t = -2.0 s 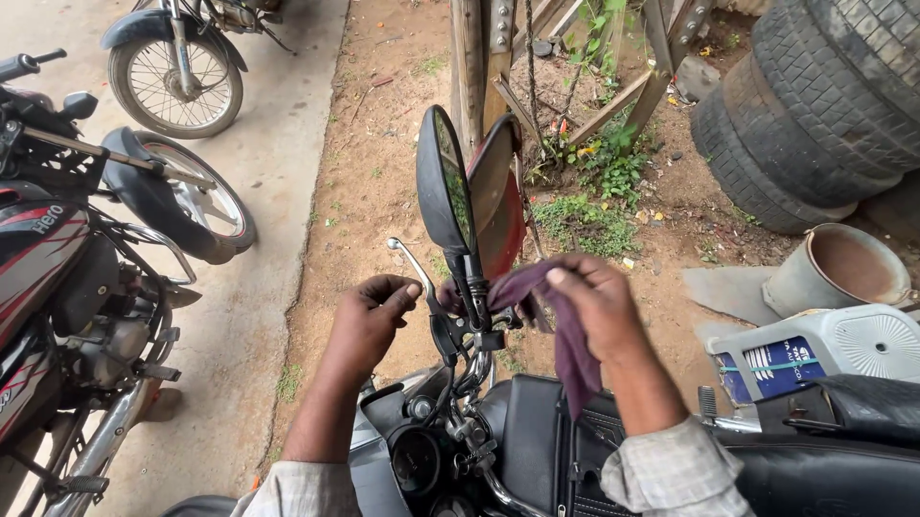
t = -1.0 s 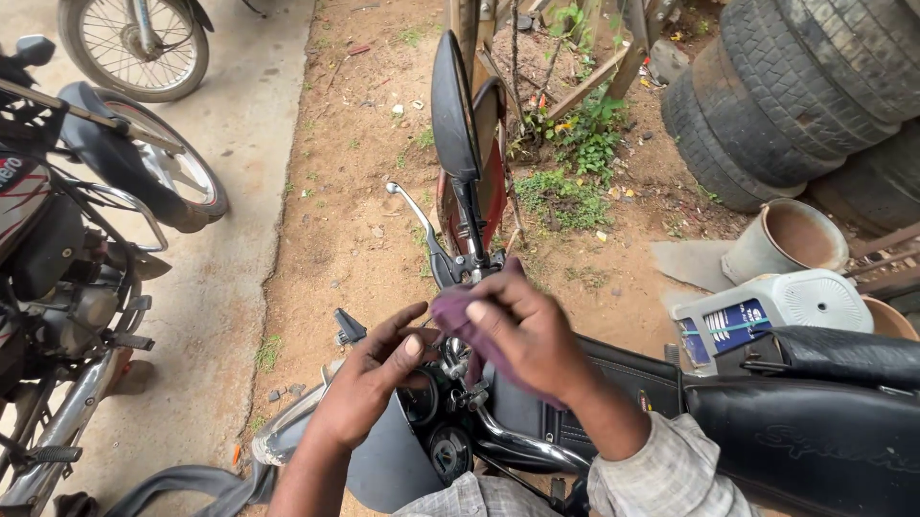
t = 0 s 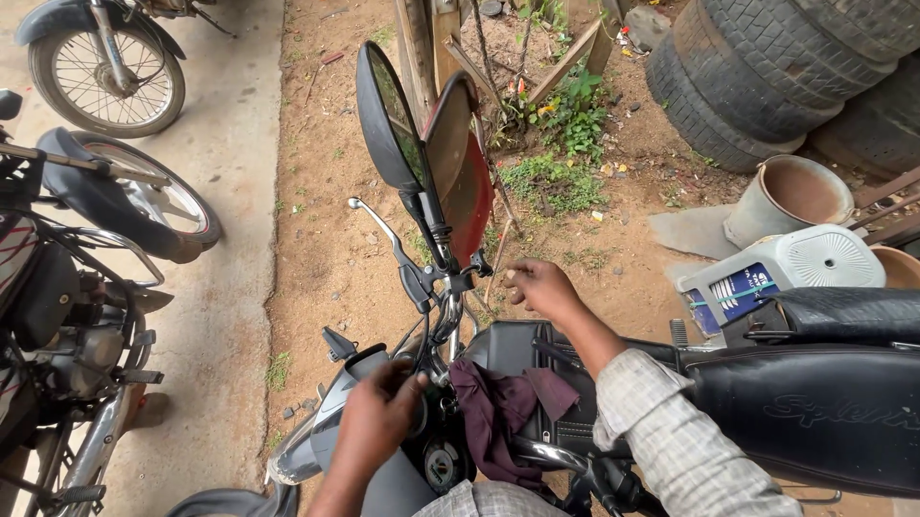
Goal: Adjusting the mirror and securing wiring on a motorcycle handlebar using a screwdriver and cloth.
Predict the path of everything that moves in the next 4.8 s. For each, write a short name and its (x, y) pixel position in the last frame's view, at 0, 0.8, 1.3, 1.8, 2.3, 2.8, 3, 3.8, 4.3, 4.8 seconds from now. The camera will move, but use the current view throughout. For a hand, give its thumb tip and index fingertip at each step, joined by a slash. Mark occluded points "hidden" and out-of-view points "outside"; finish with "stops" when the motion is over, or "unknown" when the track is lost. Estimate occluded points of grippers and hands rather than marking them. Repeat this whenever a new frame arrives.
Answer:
purple cloth: (500, 414) (500, 414) (500, 414) (491, 433) (436, 416) (345, 446) (367, 434) (402, 426) (388, 394) (363, 437)
black handlebar switch housing with cable: hidden (417, 266) (302, 315) (304, 395) (329, 390) (310, 389) (313, 389) (347, 393) (308, 394) (312, 396)
left hand: (426, 379)/(412, 366) (427, 266)/(423, 257) (312, 340)/(317, 328) (311, 396)/(315, 388) (329, 396)/(330, 389) (330, 410)/(334, 385) (326, 411)/(331, 383) (352, 427)/(338, 405) (314, 420)/(328, 386) (315, 423)/(332, 386)
right hand: (509, 275)/(507, 268) (448, 245)/(447, 247) (491, 346)/(490, 336) (482, 469)/(489, 456) (446, 356)/(437, 353) (317, 405)/(306, 384) (331, 387)/(328, 368) (365, 379)/(372, 376) (379, 337)/(368, 331) (318, 408)/(317, 394)

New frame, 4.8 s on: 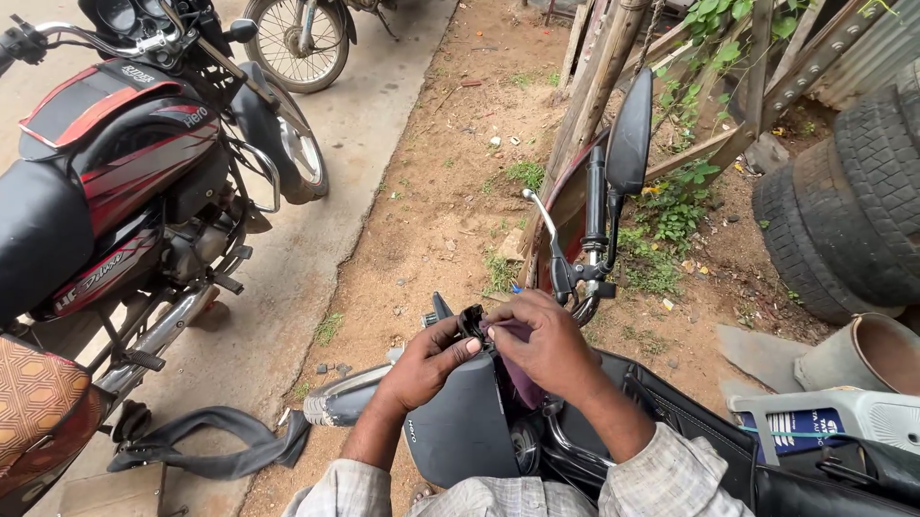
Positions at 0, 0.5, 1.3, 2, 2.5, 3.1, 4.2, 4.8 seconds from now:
purple cloth: (519, 371) (544, 388) (543, 397) (556, 392) (551, 377) (523, 391) (572, 406) (590, 447)
black handlebar switch housing with cable: (474, 325) (513, 344) (526, 340) (528, 333) (493, 336) (499, 334) (471, 334) (459, 398)
left hand: (476, 345)/(487, 325) (523, 364)/(512, 342) (523, 349)/(513, 342) (524, 345)/(516, 339) (475, 339)/(492, 328) (490, 342)/(501, 340) (460, 337)/(486, 334) (436, 402)/(467, 373)
right hand: (493, 331)/(492, 320) (527, 339)/(527, 328) (537, 355)/(534, 343) (549, 345)/(539, 342) (552, 328)/(544, 319) (511, 351)/(514, 336) (576, 374)/(575, 371) (471, 425)/(491, 410)

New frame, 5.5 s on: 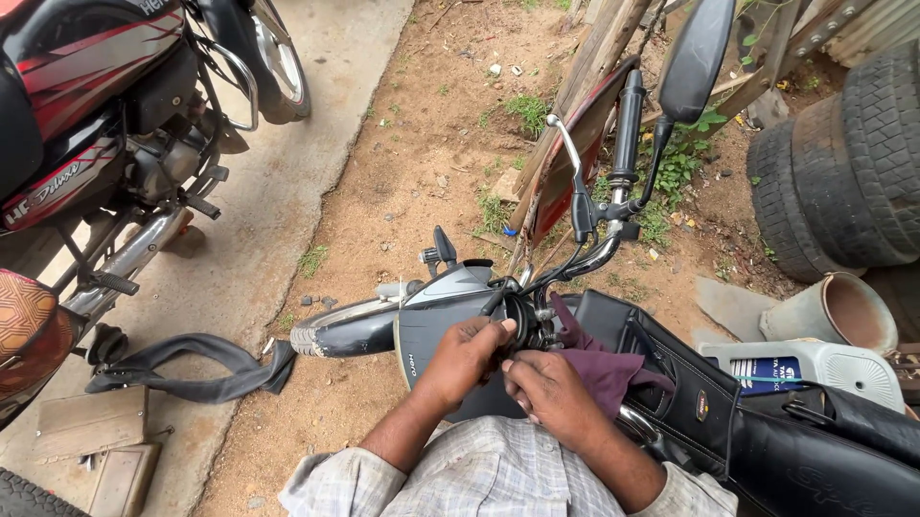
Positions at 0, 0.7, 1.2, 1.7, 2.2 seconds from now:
black handlebar switch housing with cable: (500, 345) (479, 345) (477, 350) (472, 352) (470, 345)
left hand: (510, 325)/(503, 349) (484, 319)/(482, 345) (478, 317)/(481, 344) (467, 320)/(481, 342) (461, 314)/(480, 336)
right hand: (510, 365)/(514, 395) (509, 365)/(509, 395) (497, 365)/(498, 391) (491, 363)/(485, 388) (494, 375)/(491, 402)

